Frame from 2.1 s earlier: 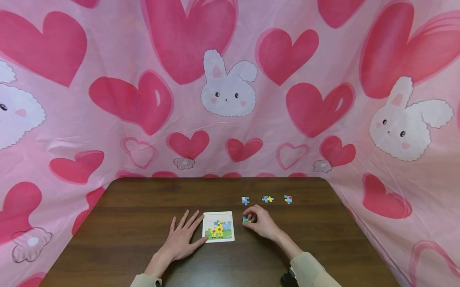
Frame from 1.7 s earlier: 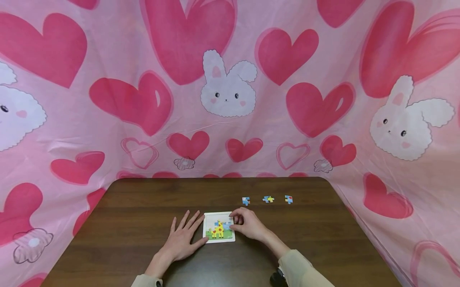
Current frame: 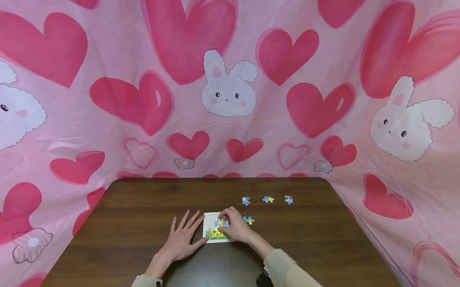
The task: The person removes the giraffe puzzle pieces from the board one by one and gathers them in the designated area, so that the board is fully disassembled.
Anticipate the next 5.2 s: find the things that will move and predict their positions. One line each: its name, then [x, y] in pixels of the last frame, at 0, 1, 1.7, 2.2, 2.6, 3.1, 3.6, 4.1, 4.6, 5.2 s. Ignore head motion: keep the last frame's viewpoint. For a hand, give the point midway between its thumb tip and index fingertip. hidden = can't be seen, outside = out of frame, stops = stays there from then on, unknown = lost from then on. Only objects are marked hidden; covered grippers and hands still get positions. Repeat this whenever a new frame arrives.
yellow and blue giraffe puzzle piece: [221, 224] [222, 225] [222, 225] [219, 226] [218, 225] [220, 224] [222, 222] [235, 217] [264, 216] [274, 219]
right hand: [217, 227] [217, 229] [216, 228] [216, 229] [215, 229] [216, 228] [218, 225] [232, 220] [263, 218] [273, 222]

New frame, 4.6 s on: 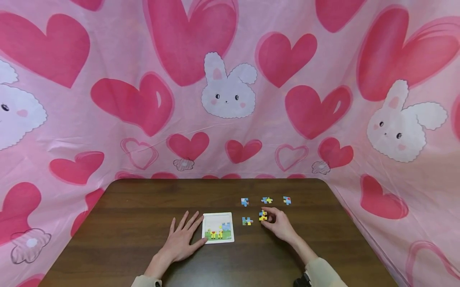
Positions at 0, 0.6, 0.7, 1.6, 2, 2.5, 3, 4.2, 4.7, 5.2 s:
yellow and blue giraffe puzzle piece: [263, 216] [273, 219] stops
light blue puzzle piece: [226, 226] [226, 226] [226, 226] [226, 226] [226, 226] [227, 227] [226, 227] [242, 221] [273, 218] [287, 218]
right hand: [261, 218] [271, 222] [271, 222] [244, 228] [230, 230] [227, 231] [225, 230] [244, 223] [277, 221] [291, 222]

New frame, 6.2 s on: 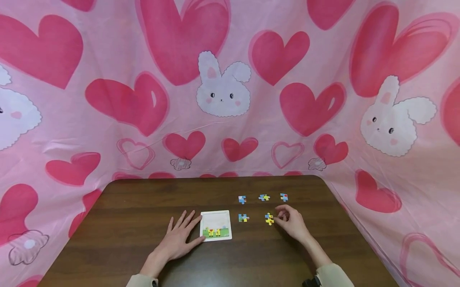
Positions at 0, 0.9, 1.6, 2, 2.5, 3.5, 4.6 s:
right hand: [276, 218] [209, 236] [209, 239] [209, 241] [208, 241] [206, 236] [205, 240]

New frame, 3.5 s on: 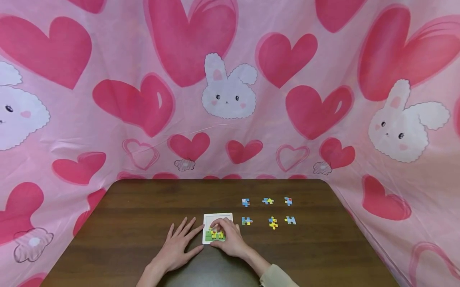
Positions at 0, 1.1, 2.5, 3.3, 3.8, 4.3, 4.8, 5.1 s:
green corner puzzle piece with yellow patch: [209, 236] [207, 238] [210, 235] [248, 242] stops
right hand: [209, 239] [208, 243] [209, 240] [250, 247] [244, 242] [219, 239] [215, 240] [216, 240]

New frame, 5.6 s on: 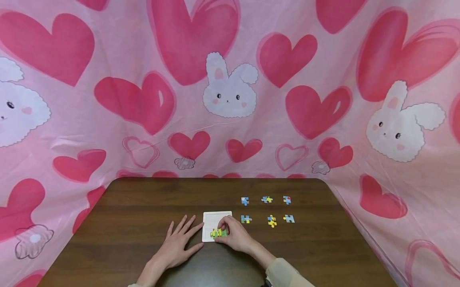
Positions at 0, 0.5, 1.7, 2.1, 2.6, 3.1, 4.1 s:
yellow and green giraffe legs puzzle piece: [217, 233] [216, 233] [262, 236] [271, 242] [275, 242] stops
right hand: [215, 238] [214, 238] [263, 240] [270, 246] [275, 247] [264, 239] [227, 238]

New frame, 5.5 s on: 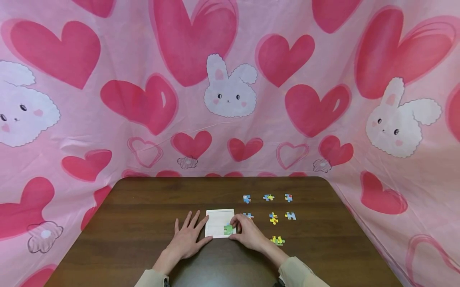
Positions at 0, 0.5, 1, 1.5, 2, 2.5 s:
green corner puzzle piece: [229, 230] [227, 229] [225, 230] [223, 232] [229, 232] [267, 232]
right hand: [228, 234] [228, 233] [226, 235] [223, 237] [230, 236] [269, 237]

